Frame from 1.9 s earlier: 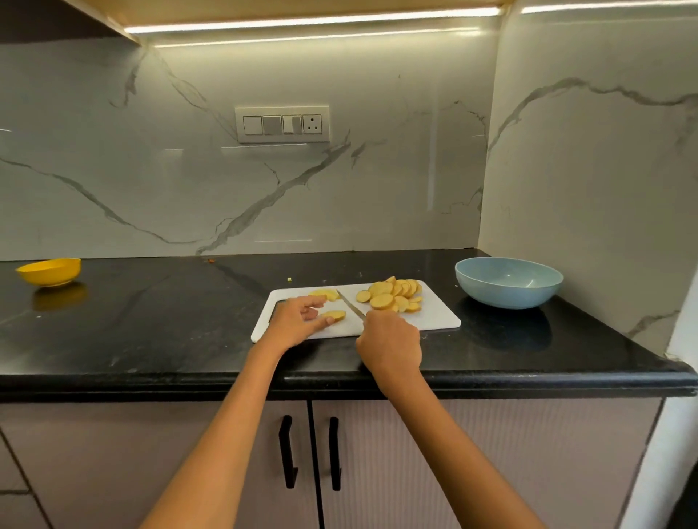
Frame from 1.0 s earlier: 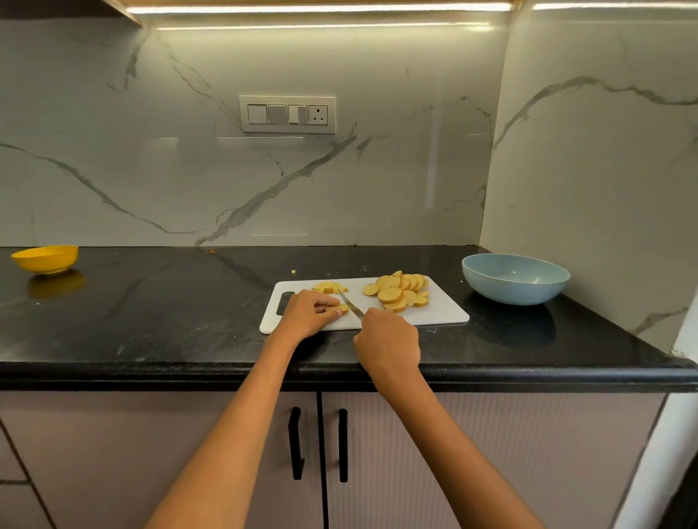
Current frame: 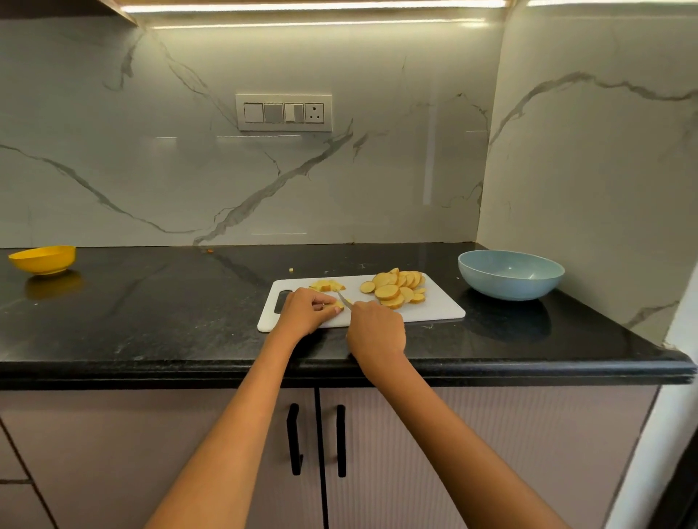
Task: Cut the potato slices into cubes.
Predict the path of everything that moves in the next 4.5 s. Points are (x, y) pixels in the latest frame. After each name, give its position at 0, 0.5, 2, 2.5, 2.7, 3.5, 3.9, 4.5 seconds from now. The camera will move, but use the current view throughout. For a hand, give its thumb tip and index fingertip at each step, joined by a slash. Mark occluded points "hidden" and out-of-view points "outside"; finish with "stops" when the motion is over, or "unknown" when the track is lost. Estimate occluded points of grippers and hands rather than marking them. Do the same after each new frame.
small kitchen knife: (350, 305) (349, 310) (343, 310) (338, 309) (338, 307) (337, 308) (335, 310) (350, 307)
left hand: (339, 307)/(335, 299) (336, 304)/(331, 296) (329, 305)/(327, 302) (329, 305)/(328, 303) (330, 305)/(328, 303) (323, 305)/(319, 301) (327, 307)/(320, 302) (315, 302)/(315, 290)
right hand: (358, 314)/(357, 307) (356, 320)/(360, 313) (348, 320)/(351, 310) (349, 314)/(347, 306) (348, 314)/(347, 305) (344, 314)/(344, 304) (343, 316)/(342, 309) (359, 314)/(361, 305)

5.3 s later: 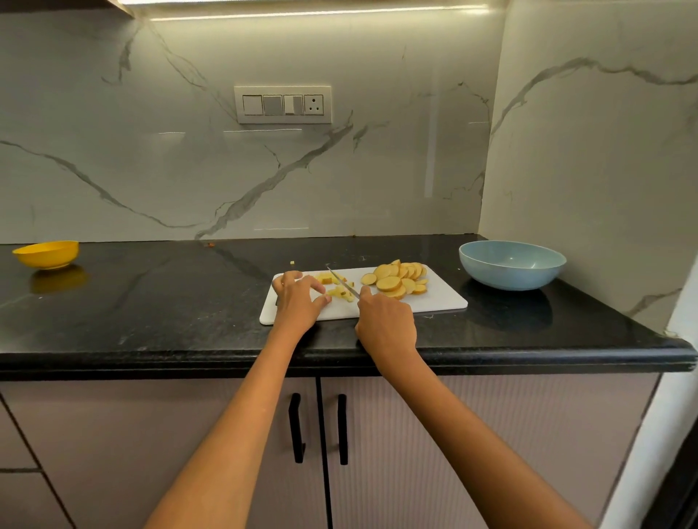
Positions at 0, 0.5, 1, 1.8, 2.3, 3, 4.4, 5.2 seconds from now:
small kitchen knife: (356, 293) (364, 256) (363, 220) (387, 206) (388, 209) (388, 217) (374, 298) (374, 302)
potato slice: (339, 293) (342, 293) (339, 277) hidden hidden hidden hidden hidden
potato slice: (369, 279) (369, 279) (369, 279) (369, 279) (364, 280) (368, 274) (357, 296) (358, 296)
left hand: (327, 294)/(321, 287) (330, 289)/(322, 278) (356, 283)/(352, 275) (352, 267)/(353, 251) (366, 275)/(363, 265) (362, 269)/(362, 267) (351, 291)/(350, 291) (356, 292)/(351, 294)
right hand: (367, 301)/(364, 273) (370, 262)/(373, 242) (367, 226)/(372, 205) (389, 211)/(396, 199) (390, 215)/(397, 202) (391, 222)/(396, 211) (381, 305)/(383, 301) (382, 308)/(382, 303)

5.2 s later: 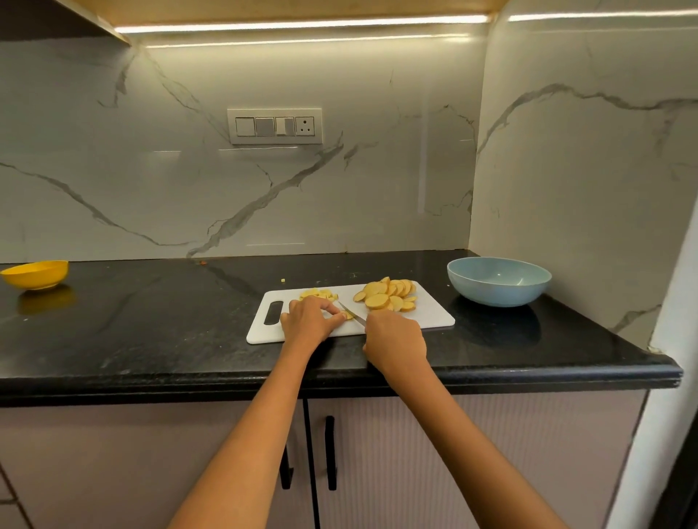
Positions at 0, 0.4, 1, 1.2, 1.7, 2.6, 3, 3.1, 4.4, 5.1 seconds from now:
small kitchen knife: (361, 321) (366, 312) (358, 321) (357, 320) (356, 319) (357, 321) (346, 315) (343, 314) (373, 298) (347, 316)
left hand: (345, 311)/(340, 313) (339, 307)/(337, 309) (340, 309)/(338, 310) (340, 310)/(338, 312) (340, 310)/(339, 312) (337, 310)/(336, 310) (338, 310)/(338, 313) (339, 310)/(338, 313) (337, 312)/(349, 309) (333, 314)/(325, 309)
right hand: (369, 327)/(369, 322) (374, 326)/(374, 323) (363, 328)/(367, 321) (362, 327)/(365, 320) (363, 323)/(363, 317) (363, 329)/(365, 323) (356, 318)/(352, 311) (354, 317)/(348, 307) (381, 308)/(381, 307) (357, 326)/(356, 320)

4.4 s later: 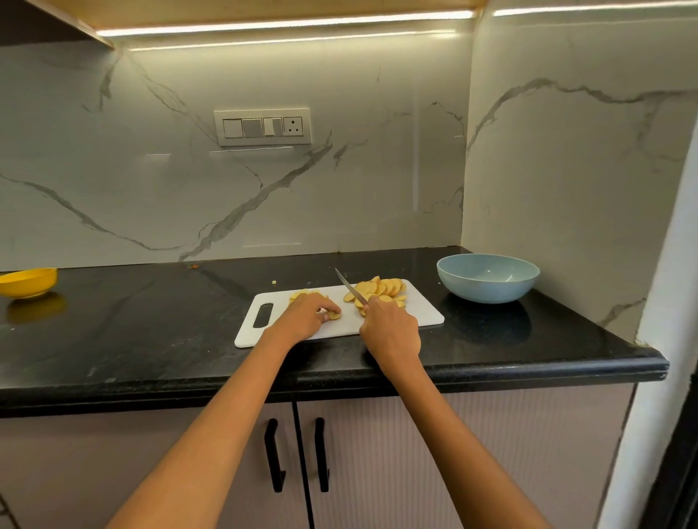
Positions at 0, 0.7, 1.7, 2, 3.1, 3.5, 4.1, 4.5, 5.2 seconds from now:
small kitchen knife: (361, 299) (334, 318) (325, 316) (330, 319) (322, 319) (329, 319) (352, 275) (354, 250) (366, 246)
potato slice: (332, 315) (325, 317) (323, 318) (323, 317) (318, 317) (317, 317) (328, 313) (308, 297) hidden
left hand: (326, 313)/(339, 310) (322, 315)/(314, 310) (319, 312)/(320, 313) (317, 313)/(320, 313) (313, 314)/(315, 314) (313, 313)/(315, 314) (324, 305)/(324, 304) (319, 297)/(319, 298) (305, 294)/(311, 292)
right hand: (370, 308)/(369, 308) (345, 327)/(344, 321) (334, 321)/(334, 311) (340, 325)/(339, 321) (332, 323)/(331, 316) (339, 326)/(338, 319) (361, 282)/(360, 265) (361, 255)/(364, 237) (371, 251)/(375, 236)

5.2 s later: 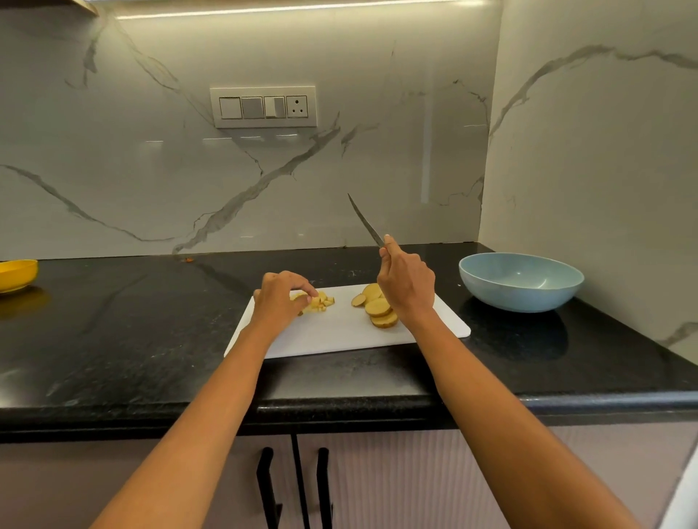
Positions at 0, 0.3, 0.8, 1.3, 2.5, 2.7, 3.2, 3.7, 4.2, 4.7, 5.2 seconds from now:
small kitchen knife: (380, 242) (379, 241) (380, 241) (380, 240) (384, 256) (385, 256) (385, 257) (349, 310) (345, 333) (338, 332) (350, 334)
potato slice: (359, 300) (359, 300) (359, 300) (355, 298) (348, 319) (346, 319) (331, 328) (332, 325) (328, 328) (330, 329) (334, 325)
left hand: (308, 297)/(315, 294) (318, 279)/(319, 278) (348, 278)/(342, 277) (357, 292)/(348, 293) (350, 318)/(343, 311) (352, 314)/(339, 302) (317, 327)/(322, 318) (336, 319)/(333, 317) (326, 319)/(329, 317) (327, 320)/(331, 323) (320, 315)/(323, 312)
right hand: (386, 249)/(390, 232) (385, 247)/(390, 230) (384, 246)/(389, 228) (385, 246)/(390, 228) (389, 262)/(395, 244) (390, 262)/(395, 243) (389, 262)/(396, 243) (359, 312)/(357, 308) (354, 346)/(357, 337) (348, 344)/(346, 334) (356, 349)/(362, 339)

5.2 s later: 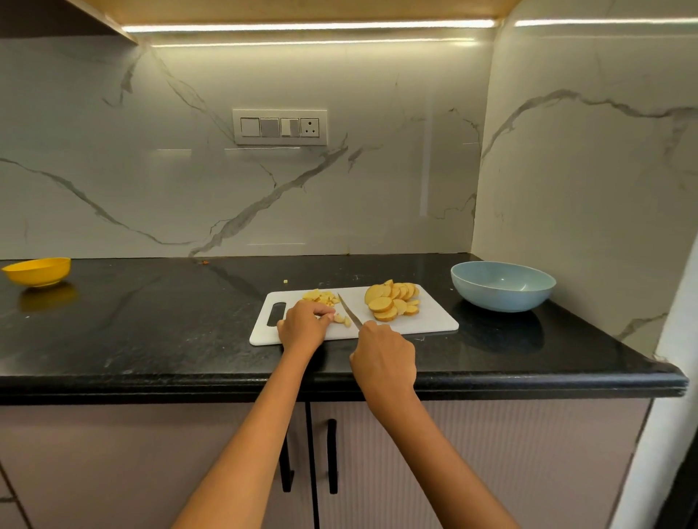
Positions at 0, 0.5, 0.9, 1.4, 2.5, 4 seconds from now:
small kitchen knife: (358, 323) (350, 326) (348, 324) (359, 324) (370, 291) (367, 320)
right hand: (362, 335)/(367, 328) (357, 336)/(359, 328) (357, 332)/(356, 324) (366, 331)/(369, 325) (376, 296)/(376, 290) (377, 332)/(374, 326)

